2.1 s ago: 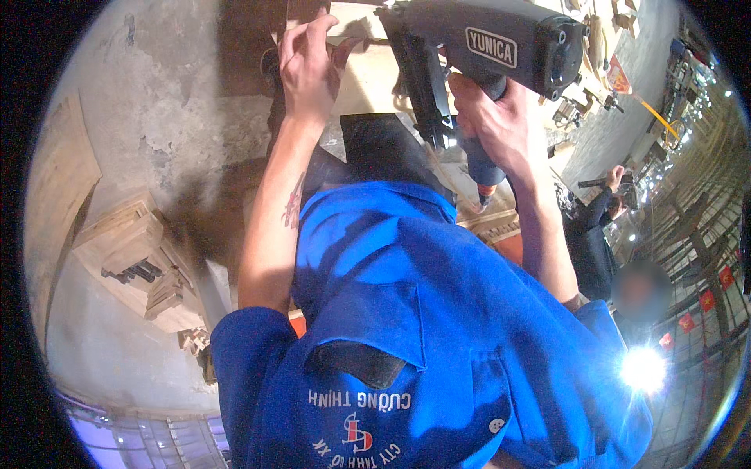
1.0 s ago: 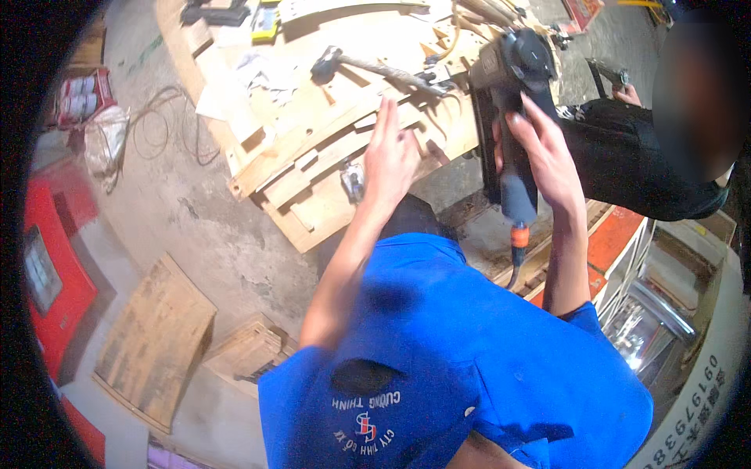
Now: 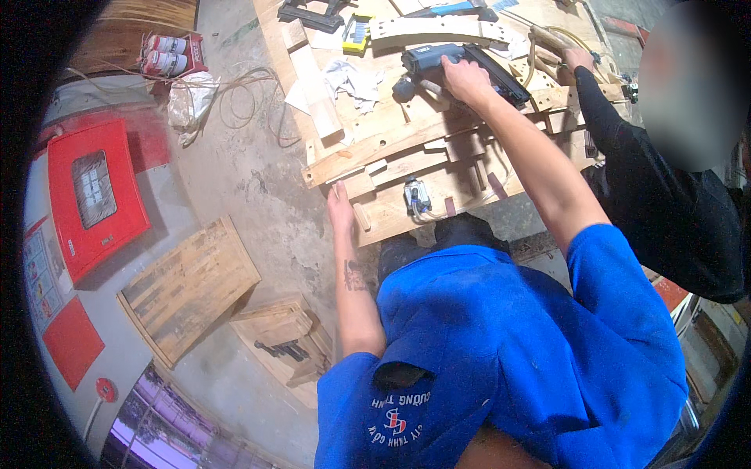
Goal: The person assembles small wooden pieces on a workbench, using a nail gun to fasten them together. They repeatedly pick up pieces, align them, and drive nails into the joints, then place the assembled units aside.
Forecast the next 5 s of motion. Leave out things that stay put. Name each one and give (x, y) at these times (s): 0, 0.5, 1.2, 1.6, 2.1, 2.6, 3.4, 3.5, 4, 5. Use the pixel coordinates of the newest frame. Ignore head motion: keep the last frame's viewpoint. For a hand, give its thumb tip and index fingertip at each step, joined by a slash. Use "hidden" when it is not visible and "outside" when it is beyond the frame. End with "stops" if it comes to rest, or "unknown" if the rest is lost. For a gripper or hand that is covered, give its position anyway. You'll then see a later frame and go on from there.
curved wooden piece with end blocks: (397, 168) (409, 201) (264, 361) (252, 401) (243, 411) (239, 424) (244, 420) (250, 417) (241, 406) (246, 401)
left hand: (339, 178)/(338, 179) (370, 232)/(367, 225) (298, 365)/(275, 359) (264, 399)/(253, 396) (231, 401)/(228, 390) (216, 406)/(217, 404) (224, 406)/(230, 406) (230, 405)/(235, 402) (230, 395)/(229, 387) (242, 388)/(241, 380)
right hand: (450, 77)/(447, 56) (434, 181)/(428, 196) (245, 348)/(241, 332) (240, 377)/(242, 372) (234, 394)/(225, 383) (217, 400)/(214, 397) (230, 403)/(228, 398) (235, 402)/(234, 396) (236, 391)/(222, 381) (245, 393)/(232, 386)

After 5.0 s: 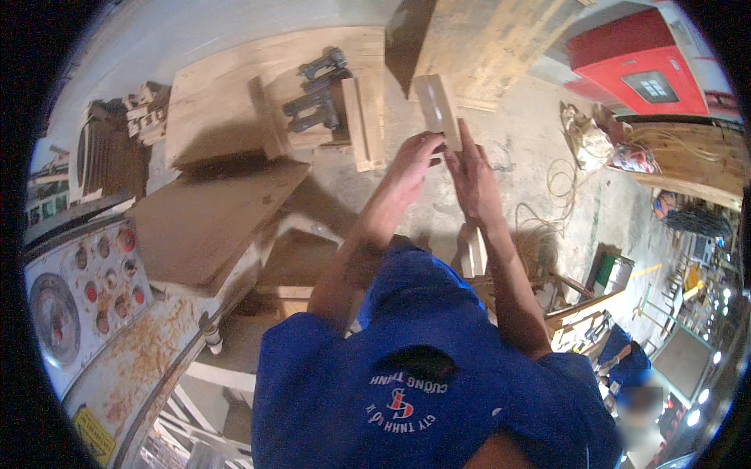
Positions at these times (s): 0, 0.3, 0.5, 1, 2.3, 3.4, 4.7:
curved wooden piece with end blocks: (455, 170) (476, 167) (476, 162) (399, 149) (373, 126) (565, 333) (543, 369)
left hand: (440, 133)/(450, 139) (431, 152)/(436, 152) (467, 182)/(457, 157) (414, 175)/(390, 162) (375, 161)/(352, 139) (559, 331)/(555, 315) (548, 371)/(539, 362)
right hand: (448, 152)/(464, 121) (471, 137)/(481, 119) (482, 124)/(488, 105) (461, 174)/(468, 155) (462, 254)/(464, 247) (574, 354)/(559, 346) (533, 414)/(534, 412)

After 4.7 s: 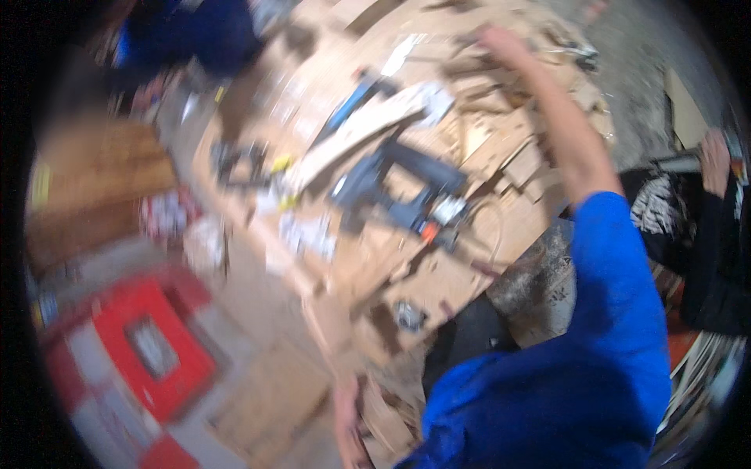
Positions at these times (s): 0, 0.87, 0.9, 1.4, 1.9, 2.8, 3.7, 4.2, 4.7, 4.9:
curved wooden piece with end blocks: (358, 381) outside outside outside outside outside outside outside outside outside
wooden-handled chisel: (460, 47) (393, 439) (392, 441) (401, 430) (433, 423) (431, 440) (387, 439) (398, 430) (383, 428) (389, 416)
left hand: (351, 376)/(360, 371) outside outside outside outside outside outside outside outside/(358, 468) outside/(363, 464)
right hand: (487, 50)/(481, 45) (444, 458)/(431, 432) (444, 461)/(431, 436) (462, 448)/(443, 427) (486, 444)/(482, 417) (479, 462)/(473, 435) (446, 443)/(422, 444) (441, 448)/(441, 426) (420, 439)/(409, 417) (420, 429)/(421, 405)

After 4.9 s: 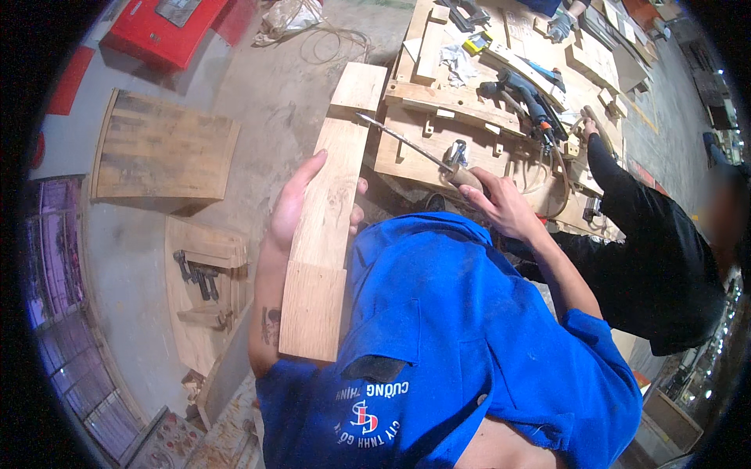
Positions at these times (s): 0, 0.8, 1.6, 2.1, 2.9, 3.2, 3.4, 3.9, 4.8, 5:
blue-gray pneumatic nail gun: (526, 97) (526, 97) (526, 97) (526, 97) (526, 97) (526, 97) (526, 97) (526, 97) (528, 103) (551, 96)
curved wooden piece with end blocks: (326, 199) (342, 197) (361, 174) (350, 171) (314, 172) (285, 209) (293, 210) (299, 189) (385, 138) (404, 130)
wooden-handled chisel: (434, 161) (427, 174) (454, 167) (444, 141) (489, 107) (459, 106) (465, 107) (481, 87) (487, 84) (487, 84)
left hand: (318, 153)/(356, 164) (334, 153)/(370, 156) (351, 130)/(396, 143) (342, 127)/(385, 140) (294, 142)/(327, 144) (266, 176)/(290, 176) (275, 183)/(298, 182) (287, 149)/(308, 155) (373, 114)/(395, 134) (393, 109)/(407, 124)
right hand: (460, 190)/(463, 183) (446, 217)/(447, 182) (468, 228)/(468, 216) (462, 180)/(472, 160) (496, 137)/(476, 135) (454, 127)/(467, 122) (462, 127)/(474, 123) (473, 104)/(482, 85) (515, 102)/(527, 97) (549, 109)/(549, 91)

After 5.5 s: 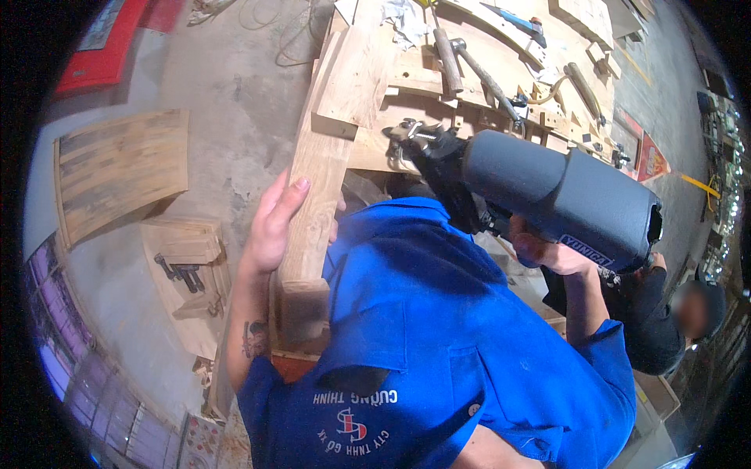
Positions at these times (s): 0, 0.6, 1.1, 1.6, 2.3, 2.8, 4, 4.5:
blue-gray pneumatic nail gun: (534, 197) (523, 209) (518, 207) (522, 201) (566, 168) (576, 80) (502, 79) (502, 79)
curved wooden piece with end blocks: (319, 188) (318, 206) (326, 214) (333, 230) (315, 208) (280, 224) (265, 235) (241, 271)
wooden-handled chisel: (440, 38) (440, 38) (440, 38) (440, 38) (440, 38) (440, 38) (421, 50) (336, 174)
left hand: (303, 176)/(325, 172) (304, 207)/(321, 196) (314, 209)/(330, 200) (334, 221)/(343, 205) (308, 185)/(331, 203) (278, 196)/(288, 211) (235, 213)/(274, 207) (201, 241)/(245, 227)
right hand: (521, 231)/(521, 216) (500, 262)/(504, 256) (500, 258)/(501, 244) (536, 253)/(525, 226) (564, 165)/(568, 152) (558, 72)/(559, 71) (447, 88)/(438, 73) (418, 190)/(401, 148)

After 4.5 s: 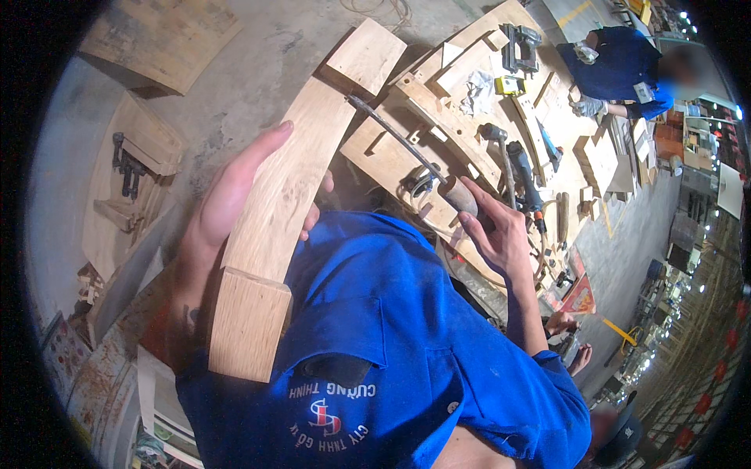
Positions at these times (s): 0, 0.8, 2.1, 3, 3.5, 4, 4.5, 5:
curved wooden piece with end blocks: (291, 182) (285, 206) (281, 207) (301, 201) (324, 205) (306, 193) (278, 187) (268, 180)
wooden-handled chisel: (428, 165) (421, 183) (402, 172) (414, 179) (418, 210) (406, 181) (534, 163) (477, 166)
left hand: (284, 120)/(326, 147) (276, 141)/(324, 167) (279, 148)/(315, 170) (295, 149)/(334, 174) (327, 153)/(371, 179) (302, 140)/(344, 158) (269, 142)/(300, 158) (262, 149)/(288, 161)
right hand: (462, 217)/(465, 181) (452, 228)/(450, 194) (438, 213)/(444, 191) (444, 200)/(435, 194) (418, 219)/(412, 254) (418, 230)/(424, 199) (508, 197)/(491, 182) (458, 188)/(474, 181)

